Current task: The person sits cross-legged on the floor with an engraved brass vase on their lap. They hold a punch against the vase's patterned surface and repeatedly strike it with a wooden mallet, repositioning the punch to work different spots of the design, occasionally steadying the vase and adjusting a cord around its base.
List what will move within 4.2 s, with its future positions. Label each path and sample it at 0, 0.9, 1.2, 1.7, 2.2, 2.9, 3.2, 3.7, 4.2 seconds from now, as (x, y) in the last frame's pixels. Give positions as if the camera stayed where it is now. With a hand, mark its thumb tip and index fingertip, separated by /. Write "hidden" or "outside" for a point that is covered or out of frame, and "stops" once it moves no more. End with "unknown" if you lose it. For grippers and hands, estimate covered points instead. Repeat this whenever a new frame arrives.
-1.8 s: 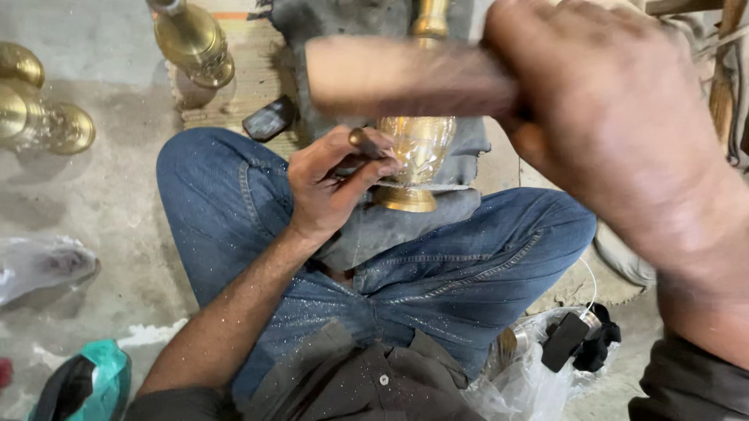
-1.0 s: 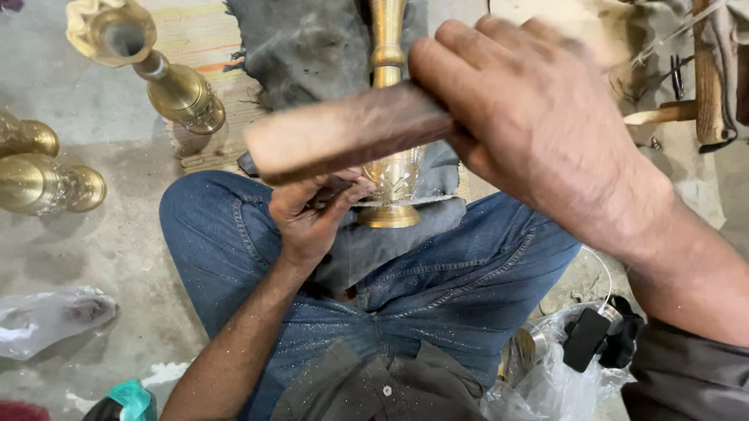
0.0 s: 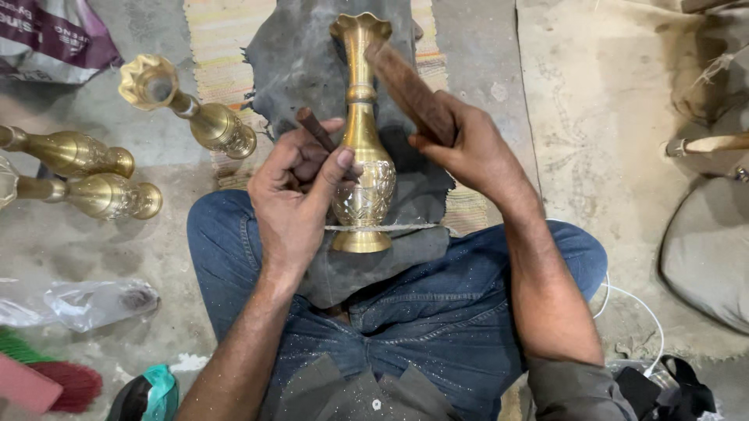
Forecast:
wooden mallet: (421, 103) (409, 110) (426, 100) (446, 77) (450, 73) (456, 99) (473, 66) (445, 88) (453, 90)
dark metal punch: (326, 140) (337, 143) (350, 144) (360, 152) (359, 150) (361, 151) (359, 146) stops
left hand: (342, 153)/(333, 126) (357, 165)/(340, 131) (366, 167)/(348, 133) (370, 176)/(359, 140) (367, 172)/(356, 138) (370, 170)/(361, 137) (369, 169)/(358, 132) stops
right hand: (410, 140)/(426, 121) (414, 148)/(419, 126) (427, 130)/(438, 104) (458, 84)/(454, 54) (466, 90)/(466, 79) (467, 107)/(478, 85) (483, 75)/(502, 62) (462, 85)/(475, 67) (472, 94)/(482, 80)

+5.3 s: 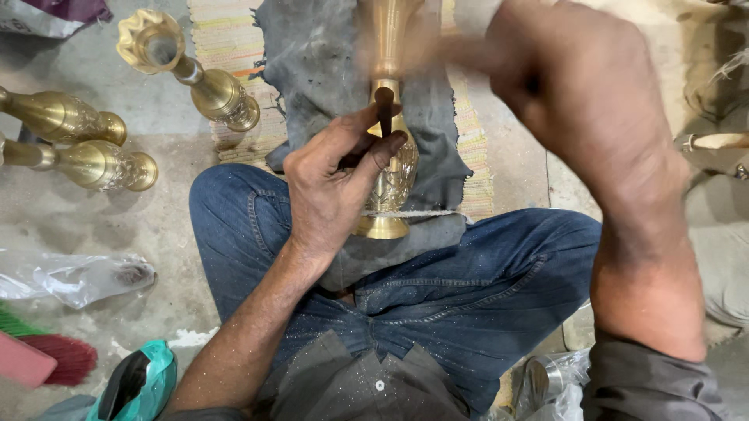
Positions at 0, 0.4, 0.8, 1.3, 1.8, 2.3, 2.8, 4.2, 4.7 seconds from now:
wooden mallet: (486, 53) (509, 30) (498, 45) (501, 46) (551, 16) (502, 31) (519, 40) (492, 58) (503, 35)
right hand: (496, 64)/(518, 44) (497, 80)/(513, 61) (502, 72)/(518, 57) (504, 80)/(522, 46) (508, 51)/(518, 23) (493, 65)/(524, 35) (501, 85)/(513, 56) (504, 59)/(515, 35) (496, 67)/(513, 45)

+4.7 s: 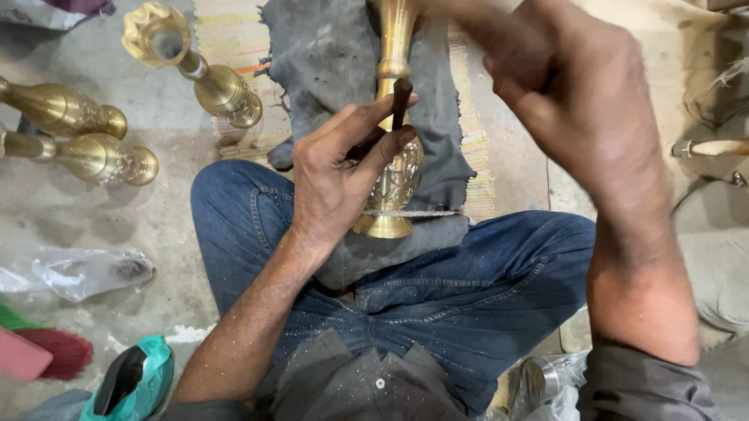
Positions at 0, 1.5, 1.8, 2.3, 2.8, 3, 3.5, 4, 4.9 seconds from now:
wooden mallet: (509, 41) (486, 52) (492, 57) (503, 33) (521, 39) (524, 38) (492, 41) (498, 36) (515, 26)
right hand: (501, 72)/(519, 52) (499, 59)/(515, 38) (511, 58)/(518, 32) (488, 63)/(531, 47) (503, 88)/(508, 63) (494, 80)/(519, 61) (510, 69)/(513, 33) (520, 55)/(527, 33) (494, 68)/(500, 45)

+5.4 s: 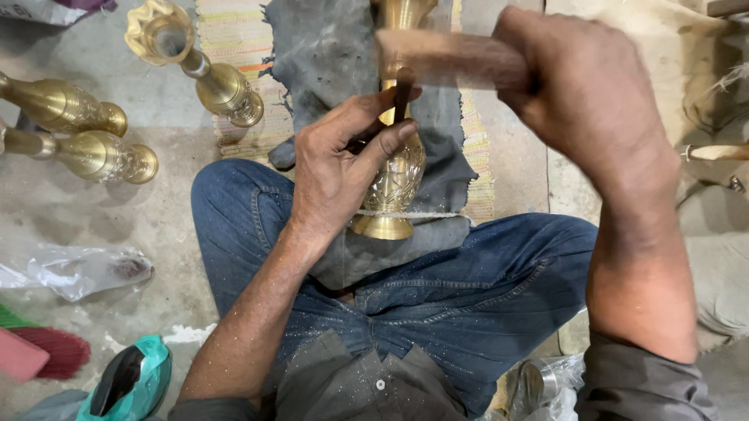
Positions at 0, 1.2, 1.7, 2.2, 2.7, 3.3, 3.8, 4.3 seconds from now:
wooden mallet: (486, 63) (505, 16) (498, 43) (491, 36) (518, 18) (486, 54) (448, 142) (478, 63)
dark metal punch: (401, 102) (388, 99) (389, 97) (392, 94) (393, 93) (391, 91) (351, 70) (427, 127)
left hand: (410, 135)/(408, 96) (404, 128)/(385, 92) (404, 127)/(389, 90) (406, 125)/(395, 94) (405, 125)/(396, 90) (394, 124)/(390, 93) (359, 80)/(353, 48) (422, 161)/(425, 120)
right hand: (495, 75)/(526, 53) (536, 31)/(540, 2) (500, 42)/(522, 21) (503, 55)/(516, 21) (486, 61)/(524, 47) (494, 73)/(516, 49) (412, 176)/(422, 119) (445, 108)/(481, 70)

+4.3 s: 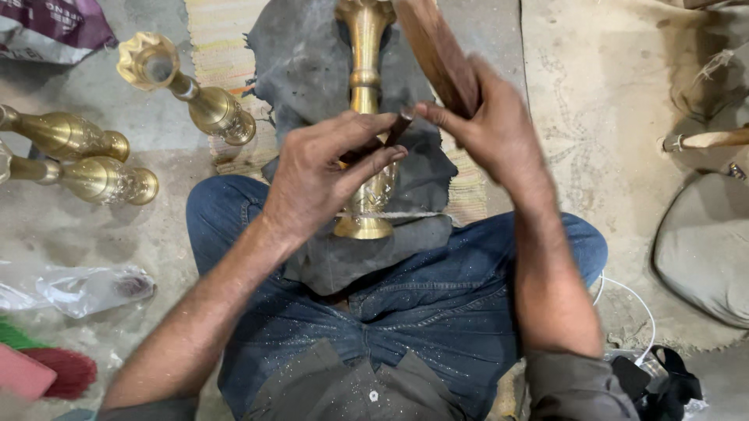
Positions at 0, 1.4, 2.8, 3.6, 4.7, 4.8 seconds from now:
wooden mallet: (447, 68) (459, 98) (461, 92) (457, 68) (450, 85) (483, 65)
dark metal punch: (396, 130) (393, 136) (395, 129) (384, 115) stops
left hand: (393, 162)/(393, 123) (392, 161)/(395, 128) (391, 161)/(394, 123) (387, 147)/(383, 120) (387, 144)/(386, 109) (386, 145)/(387, 109)
right hand: (419, 112)/(452, 75) (467, 99)/(481, 89) (466, 100)/(487, 85) (462, 75)/(477, 50) (461, 95)/(472, 81) (452, 86)/(473, 52)

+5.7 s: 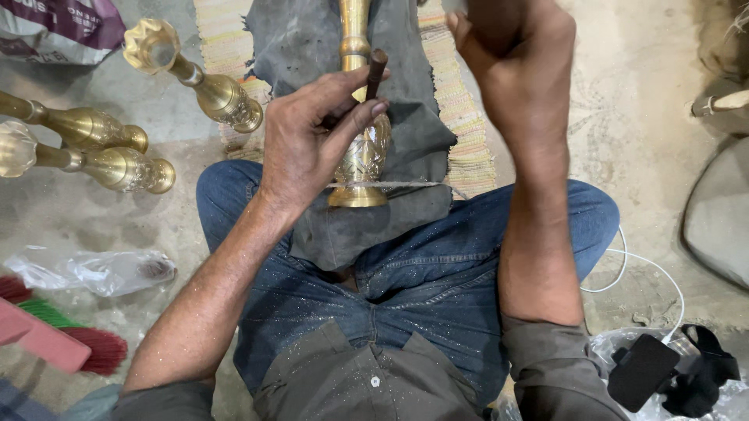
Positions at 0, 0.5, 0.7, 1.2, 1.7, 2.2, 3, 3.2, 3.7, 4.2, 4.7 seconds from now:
wooden mallet: (496, 21) (470, 25) (451, 34) (482, 27) (448, 45) (449, 38) (479, 29) (479, 31) (455, 34) (440, 48) (447, 34)
left hand: (380, 112)/(372, 71) (380, 112)/(375, 75) (380, 111)/(375, 75) (381, 114)/(379, 75) (380, 112)/(381, 71) (385, 109)/(377, 76) (382, 112)/(381, 73) (381, 113)/(379, 77) (379, 110)/(387, 73) (376, 113)/(382, 78) (370, 107)/(372, 71)
right hand: (454, 28)/(484, 31) (463, 49)/(474, 5) (466, 50)/(478, 22) (436, 38)/(487, 52) (456, 57)/(465, 32) (458, 64)/(457, 10) (443, 40)/(480, 53) (435, 42)/(485, 57) (445, 55)/(458, 44) (453, 60)/(469, 46) (463, 52)/(470, 24)

